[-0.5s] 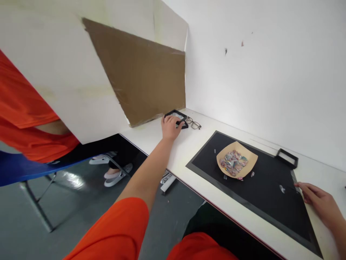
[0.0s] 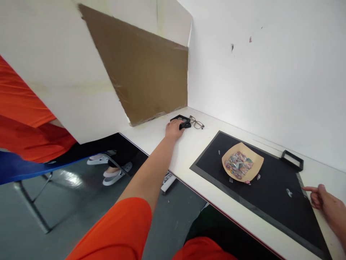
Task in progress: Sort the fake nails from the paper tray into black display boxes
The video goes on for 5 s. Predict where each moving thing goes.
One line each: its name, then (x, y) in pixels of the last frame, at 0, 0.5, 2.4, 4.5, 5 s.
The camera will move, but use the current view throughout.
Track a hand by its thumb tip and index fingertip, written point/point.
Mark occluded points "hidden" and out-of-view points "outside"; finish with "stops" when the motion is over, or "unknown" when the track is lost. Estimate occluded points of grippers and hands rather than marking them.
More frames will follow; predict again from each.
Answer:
black display box filled with nails: (182, 122) (181, 123) (182, 123) (193, 120) (193, 120)
empty black hinged display box: (292, 160) (292, 160) hidden outside outside
left hand: (186, 126)/(182, 121) (184, 124)/(180, 120) (185, 120)/(181, 115) outside unknown

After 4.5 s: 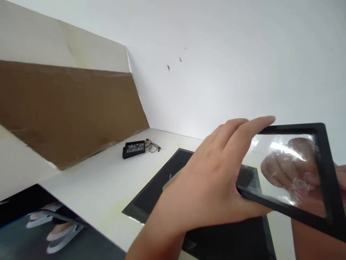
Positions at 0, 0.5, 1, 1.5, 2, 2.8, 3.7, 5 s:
empty black hinged display box: (289, 173) (306, 180) (261, 151) (253, 180) (216, 133) (225, 141) (262, 183) (262, 175)

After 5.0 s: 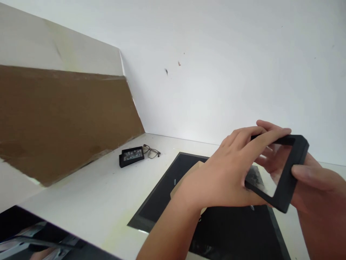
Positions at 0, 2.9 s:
empty black hinged display box: (276, 170) (264, 171)
left hand: (275, 199)/(290, 131) (290, 228)/(281, 140)

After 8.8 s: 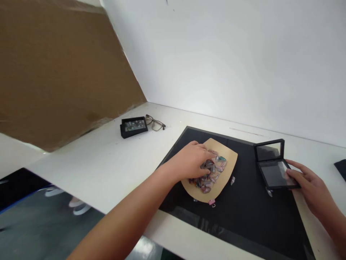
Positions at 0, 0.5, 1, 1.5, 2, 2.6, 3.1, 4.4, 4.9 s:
empty black hinged display box: (275, 166) (272, 166) (272, 164) (270, 165) (270, 165) (268, 166) (267, 167) stops
left hand: (208, 171)/(214, 162) (208, 167)/(213, 166) (209, 161)/(218, 157) (213, 154)/(217, 150) (202, 161)/(210, 157) (214, 156)/(217, 154) (216, 159)/(209, 159) (200, 173)/(201, 174) (205, 162)/(202, 163)
right hand: (284, 169)/(282, 164) (283, 165)/(282, 165) (281, 167)/(281, 164) (280, 169)/(278, 166) (279, 170)/(278, 166) (278, 170)/(276, 166) (277, 171)/(275, 167) (275, 176)/(271, 165) (274, 176)/(271, 165)

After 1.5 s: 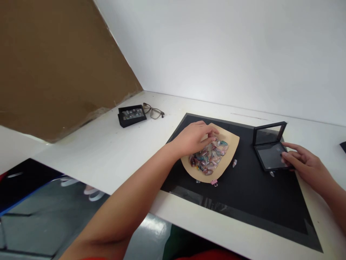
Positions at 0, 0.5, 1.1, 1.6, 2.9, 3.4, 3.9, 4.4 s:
empty black hinged display box: (271, 148) (271, 148) (269, 149) (267, 150) (266, 151) (266, 151) (262, 156) (263, 156)
left hand: (214, 138)/(218, 135) (203, 146)/(211, 142) (214, 140)/(218, 138) (216, 141)/(210, 142) (201, 157)/(202, 158) (206, 146)/(202, 147) (216, 144)/(211, 144) (215, 141)/(211, 143)
right hand: (281, 152)/(280, 149) (280, 153)/(279, 149) (279, 153)/(277, 149) (278, 154)/(276, 150) (276, 158)/(272, 148) (275, 157)/(272, 149) (271, 167)/(264, 156) (272, 168)/(264, 157)

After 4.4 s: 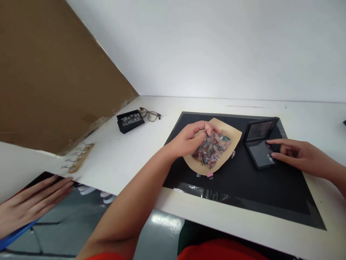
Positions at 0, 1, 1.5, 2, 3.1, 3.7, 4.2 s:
empty black hinged display box: (262, 144) (261, 150) hidden hidden (264, 158) stops
dark patterned fake nail: (208, 135) (205, 143) (206, 139) (206, 141) (273, 174) (276, 177) (296, 181)
left hand: (210, 135)/(206, 137) (207, 146)/(200, 150) (210, 141)/(205, 146) (211, 147)/(204, 147) (275, 189)/(266, 184) (284, 194)/(273, 183) (339, 207)/(289, 192)
right hand: (271, 155)/(264, 145) (266, 165)/(259, 159) unknown

